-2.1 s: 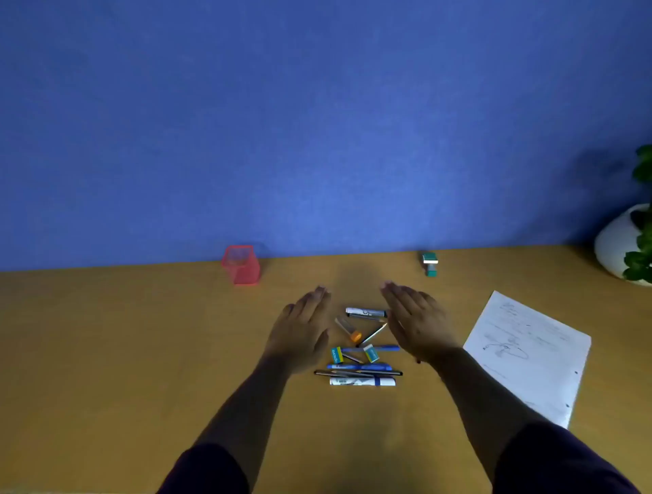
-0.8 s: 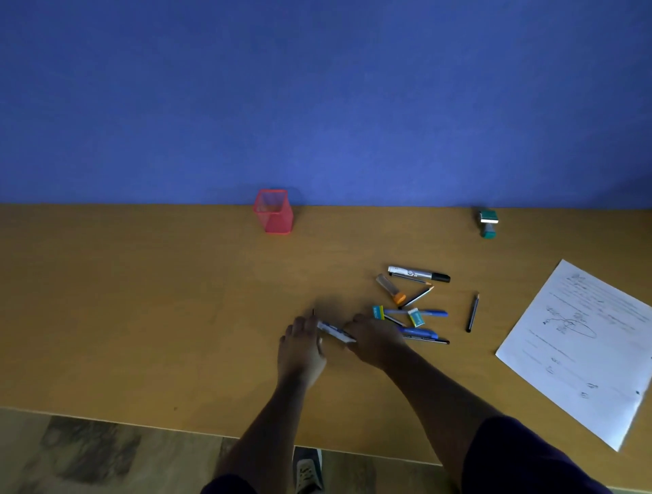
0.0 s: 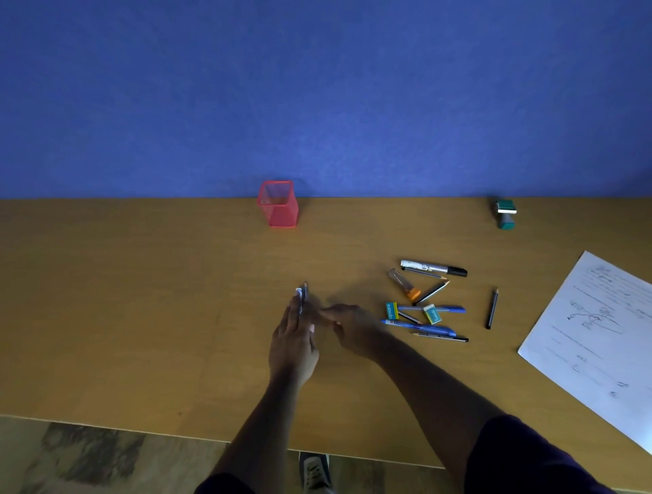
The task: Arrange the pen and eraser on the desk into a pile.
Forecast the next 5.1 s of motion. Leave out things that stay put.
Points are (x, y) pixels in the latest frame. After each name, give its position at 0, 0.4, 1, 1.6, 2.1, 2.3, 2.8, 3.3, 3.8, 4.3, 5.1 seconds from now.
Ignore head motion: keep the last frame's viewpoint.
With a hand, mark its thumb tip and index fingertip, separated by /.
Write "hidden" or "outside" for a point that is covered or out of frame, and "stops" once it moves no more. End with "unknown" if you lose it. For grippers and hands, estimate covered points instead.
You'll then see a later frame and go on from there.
white marker with blue cap: (298, 306) (273, 309) (252, 315) stops
blue pen: (420, 328) (420, 328) (408, 328) (348, 313) (298, 310) (277, 308) (257, 299) (249, 319) stops
slim blue pen: (431, 309) (431, 309) (431, 309) (431, 309) (431, 309) (431, 309) (431, 309) (431, 309) (431, 309) (431, 309) (449, 326)
yellow and blue eraser: (391, 311) (391, 311) (391, 311) (372, 306) (371, 308) (370, 309) (310, 303) (264, 303) stops
clear tube with orange cap: (404, 285) (404, 285) (404, 285) (404, 285) (404, 285) (404, 285) (404, 285) (404, 285) (404, 285) (404, 285) (386, 296)
long dark pencil: (304, 299) (289, 300) (290, 300) (290, 300) (287, 301) (283, 286) (268, 281) hidden hidden hidden hidden
long black pencil: (441, 337) (441, 337) (441, 337) (441, 337) (441, 337) (441, 337) (441, 337) (441, 337) (382, 384) hidden hidden
short striped pencil: (410, 318) (410, 318) (410, 318) (395, 305) hidden hidden hidden (281, 291) stops
left hand: (309, 327)/(302, 295) (275, 332)/(276, 295) (379, 340)/(375, 314) (364, 347)/(355, 311) (306, 346)/(304, 312) (291, 336)/(287, 305) (269, 334)/(270, 300) (276, 326)/(273, 294) (329, 352)/(326, 325) (311, 369)/(308, 330) (290, 358)/(285, 320)
right hand: (333, 324)/(317, 309) (402, 324)/(399, 303) (425, 329)/(416, 320) (360, 329)/(358, 318) (351, 316)/(355, 302) (369, 316)/(375, 302) (320, 311)/(309, 292) (305, 329)/(309, 316) (380, 387)/(392, 379) (324, 347)/(317, 351) (395, 306)/(390, 292)

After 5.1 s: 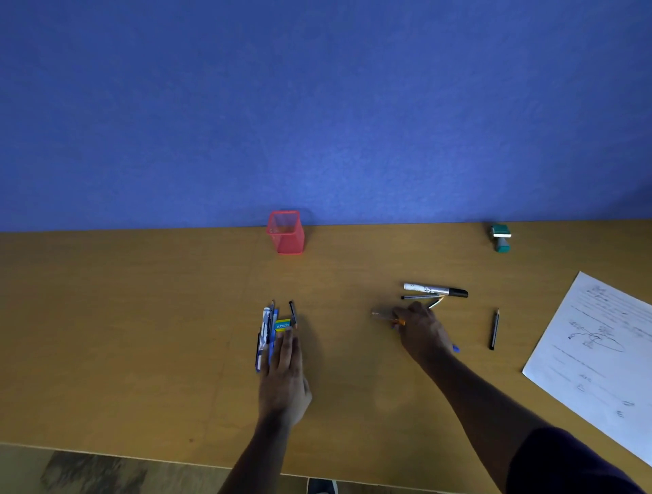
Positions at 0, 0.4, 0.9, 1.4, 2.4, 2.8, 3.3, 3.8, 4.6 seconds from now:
white marker with black cap: (436, 290) (436, 290) (436, 290) (436, 290) (436, 290) (436, 290) (436, 290) (436, 290) (419, 279)
slim blue pen: (453, 346) (407, 354) (362, 353) (344, 349) (295, 327) (286, 342) (282, 332) (277, 347) (277, 347)
teal and white eraser: (423, 336) (423, 336) (423, 336) (423, 336) (410, 364) (346, 347) (284, 347) stops
clear tube with orange cap: (390, 318) (341, 333) hidden hidden (268, 346) stops
short black pencil: (494, 329) (494, 329) (494, 329) (494, 329) (494, 329) (494, 329) (494, 329) (465, 318) (422, 303)
left hand: (299, 382)/(293, 344) (343, 387)/(332, 346) (319, 364)/(313, 339) (279, 376)/(288, 358) (318, 372)/(315, 341) (294, 377)/(287, 339) (287, 386)/(281, 348) (356, 348)/(360, 321) (403, 309)/(416, 286)
right hand: (400, 327)/(394, 314) (351, 334)/(346, 328) (365, 367)/(358, 340) (345, 341)/(340, 325) (416, 376)/(417, 352) (347, 354)/(350, 340) (322, 362)/(296, 342) (472, 332)/(477, 305) (420, 307)/(416, 289)

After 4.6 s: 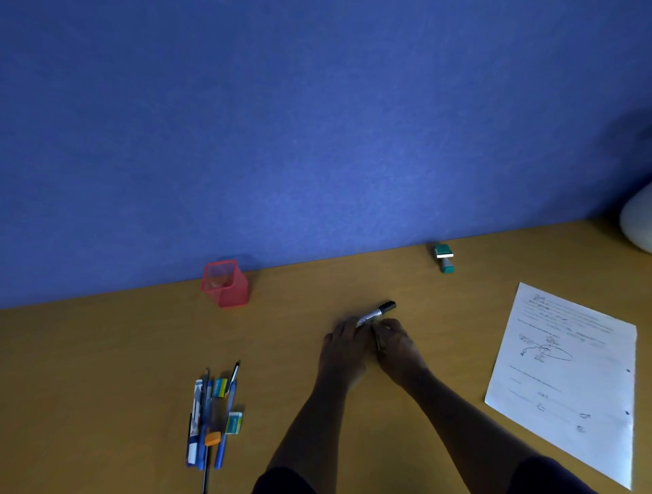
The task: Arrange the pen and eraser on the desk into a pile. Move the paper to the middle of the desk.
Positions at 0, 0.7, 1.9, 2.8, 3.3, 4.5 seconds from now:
white marker with black cap: (371, 316) (264, 330) (227, 340) stops
short black pencil: (378, 341) (305, 347) (231, 362) (237, 363) stops
left hand: (359, 353)/(369, 324) (261, 351)/(269, 326) (236, 386)/(215, 353) (280, 379)/(281, 368) (446, 379)/(442, 357) (517, 396)/(495, 379)
right hand: (376, 348)/(370, 328) (306, 340)/(305, 340) (237, 394)/(231, 350) (328, 377)/(320, 372) (484, 360)/(487, 343) (568, 392)/(633, 418)

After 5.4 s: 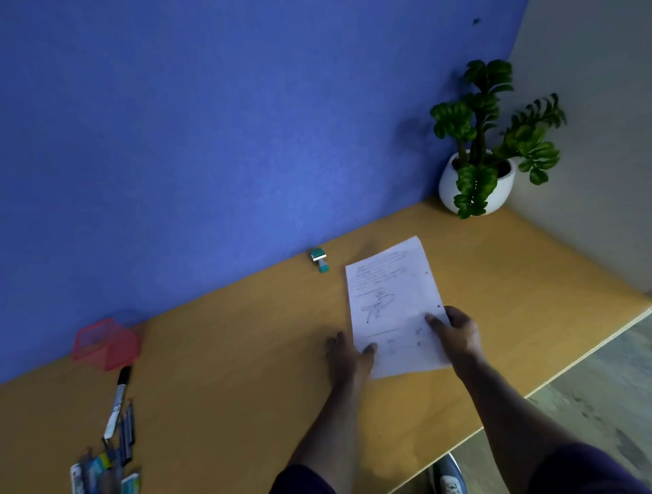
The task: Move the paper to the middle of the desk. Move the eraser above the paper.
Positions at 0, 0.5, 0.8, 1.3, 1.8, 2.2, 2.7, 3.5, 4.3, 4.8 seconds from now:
white paper with handwriting: (396, 308) (313, 344) (280, 372) (273, 373) stops
teal self-inking stamp: (320, 260) (320, 260) (320, 260) (320, 260) (320, 260) (320, 260) (320, 260) (320, 260) (319, 263) (306, 296)
left hand: (375, 343)/(346, 336) (273, 371)/(260, 357) (235, 401)/(236, 399) (246, 428)/(230, 394) (250, 434)/(232, 401) (251, 435)/(234, 403) (249, 398)/(241, 393) (319, 289)/(317, 278) (311, 266)/(318, 270) (303, 305)/(299, 293)
right hand: (430, 319)/(430, 318) (355, 343)/(358, 351) (329, 375)/(325, 351) (321, 381)/(317, 362) (317, 394)/(309, 362) (317, 401)/(296, 369) (301, 391)/(295, 361) (317, 290)/(321, 269) (317, 272)/(319, 266) (320, 297)/(311, 293)

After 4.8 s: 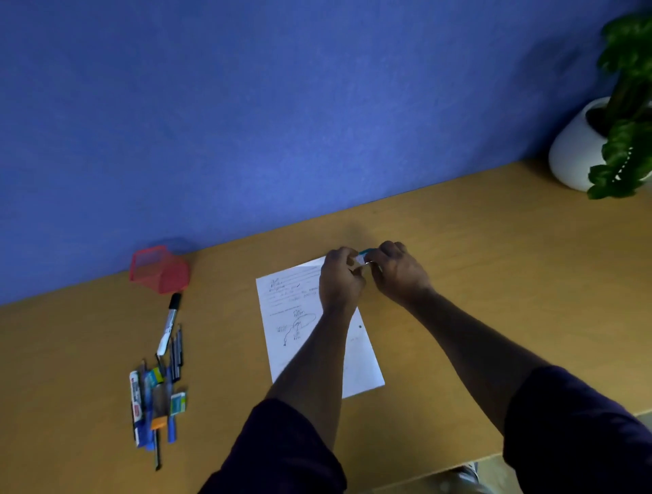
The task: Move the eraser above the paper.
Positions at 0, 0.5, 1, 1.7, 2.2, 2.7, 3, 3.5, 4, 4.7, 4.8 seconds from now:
teal self-inking stamp: (363, 259) (341, 310) (336, 344) (341, 369) (336, 368) (335, 369) (340, 369) (338, 367) (341, 366) (336, 351) (336, 335)
left hand: (359, 269)/(357, 255) (342, 317)/(338, 309) (334, 355)/(332, 351) (355, 379)/(348, 368) (350, 383)/(347, 375) (352, 383)/(345, 374) (349, 385)/(343, 381) (347, 379)/(342, 377) (341, 372)/(336, 376) (353, 368)/(336, 363) (351, 347)/(337, 344)
right hand: (381, 265)/(371, 257) (353, 308)/(345, 302) (329, 351)/(334, 352) (326, 362)/(359, 372) (328, 362)/(356, 371) (334, 366)/(358, 370) (344, 365)/(364, 374) (337, 361)/(358, 371) (340, 361)/(361, 373) (332, 353)/(357, 356) (336, 332)/(354, 336)

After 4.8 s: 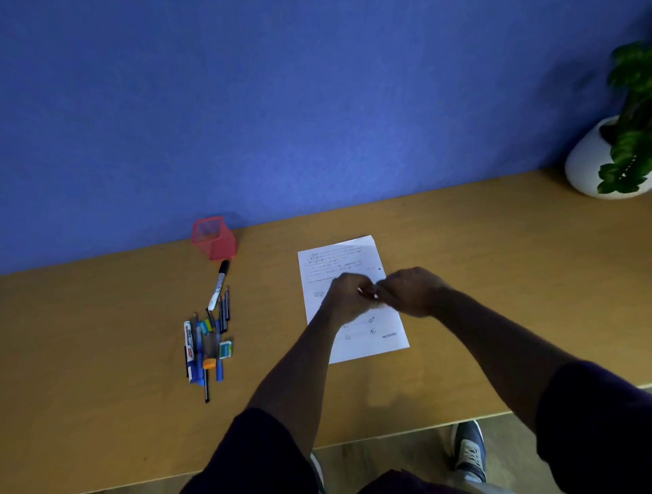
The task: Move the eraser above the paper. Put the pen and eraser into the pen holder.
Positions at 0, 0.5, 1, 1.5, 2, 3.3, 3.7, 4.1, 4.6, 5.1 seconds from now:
teal self-inking stamp: (372, 293) (386, 263) (419, 241) (432, 215) (431, 207) stops
left hand: (385, 305)/(373, 301) (387, 263)/(392, 260) (411, 263)/(419, 242) (428, 254)/(434, 217) (433, 244)/(429, 211) (414, 263)/(411, 232) (395, 290)/(387, 259) (341, 322)/(338, 302) (230, 327)/(231, 306) (210, 313)/(212, 317)
right hand: (374, 288)/(387, 296) (397, 264)/(394, 261) (427, 253)/(428, 243) (437, 225)/(442, 221) (437, 216)/(443, 211) (428, 240)/(433, 230) (400, 278)/(403, 265) (348, 316)/(347, 306) (275, 333)/(264, 331) (237, 324)/(220, 315)

